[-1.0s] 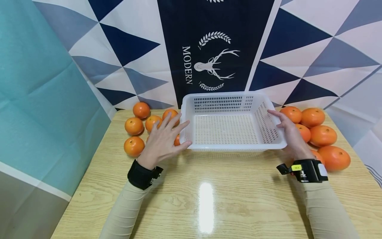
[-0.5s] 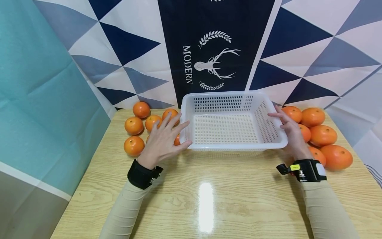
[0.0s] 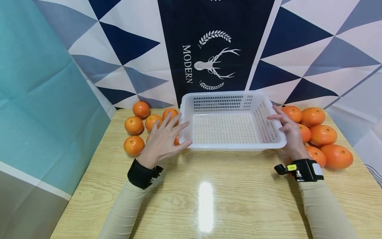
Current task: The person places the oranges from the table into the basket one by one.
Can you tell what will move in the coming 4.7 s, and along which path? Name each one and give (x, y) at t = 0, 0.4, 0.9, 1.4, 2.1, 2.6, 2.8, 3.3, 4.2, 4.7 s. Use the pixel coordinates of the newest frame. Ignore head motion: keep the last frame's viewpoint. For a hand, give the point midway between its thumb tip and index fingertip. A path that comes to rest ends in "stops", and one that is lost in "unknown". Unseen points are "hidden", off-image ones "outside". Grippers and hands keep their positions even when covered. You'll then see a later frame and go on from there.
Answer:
orange: hidden hidden hidden (156, 142) (156, 142) (156, 142) (156, 142) (157, 142) (156, 137) (154, 125)
left hand: (196, 133) (196, 133) (184, 125) (175, 121) (157, 132) (164, 138) (166, 140) (166, 142) (164, 137) (162, 125)

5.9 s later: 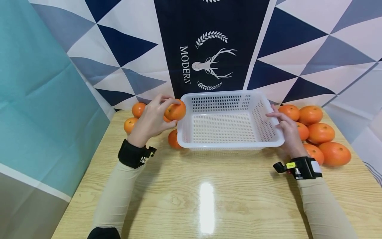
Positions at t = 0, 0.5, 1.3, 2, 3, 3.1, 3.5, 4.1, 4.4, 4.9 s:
orange: (175, 110) (201, 107) (221, 101) (234, 98) (242, 104) (242, 105) (242, 110) (243, 112) stops
left hand: (184, 112) (210, 110) (231, 103) (243, 98) (251, 105) (251, 106) (251, 111) stops

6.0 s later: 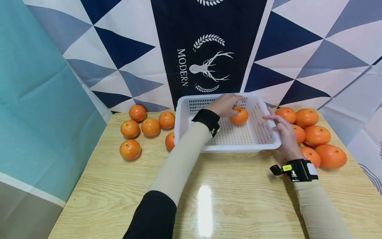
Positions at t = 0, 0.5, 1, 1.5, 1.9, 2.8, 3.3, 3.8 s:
left hand: (248, 106) (233, 99) (209, 92) (186, 96) (174, 99) (178, 115) (180, 118) (180, 118)
right hand: (274, 121) (275, 121) (275, 121) (275, 114) (275, 114) (274, 113) (274, 114) (274, 121)

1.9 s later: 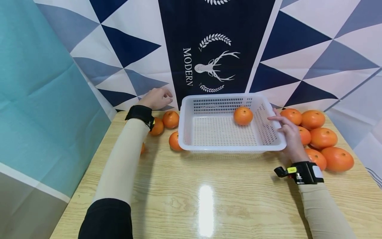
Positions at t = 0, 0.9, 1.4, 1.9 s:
left hand: (178, 99) (182, 114) (184, 118) (184, 117)

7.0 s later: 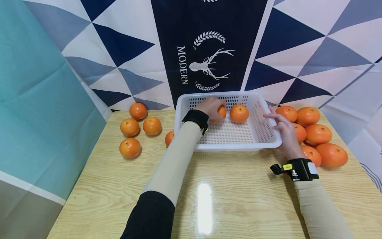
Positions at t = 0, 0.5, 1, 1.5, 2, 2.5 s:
left hand: (231, 114) (230, 117) (231, 117) (230, 117) (227, 112) (227, 104)

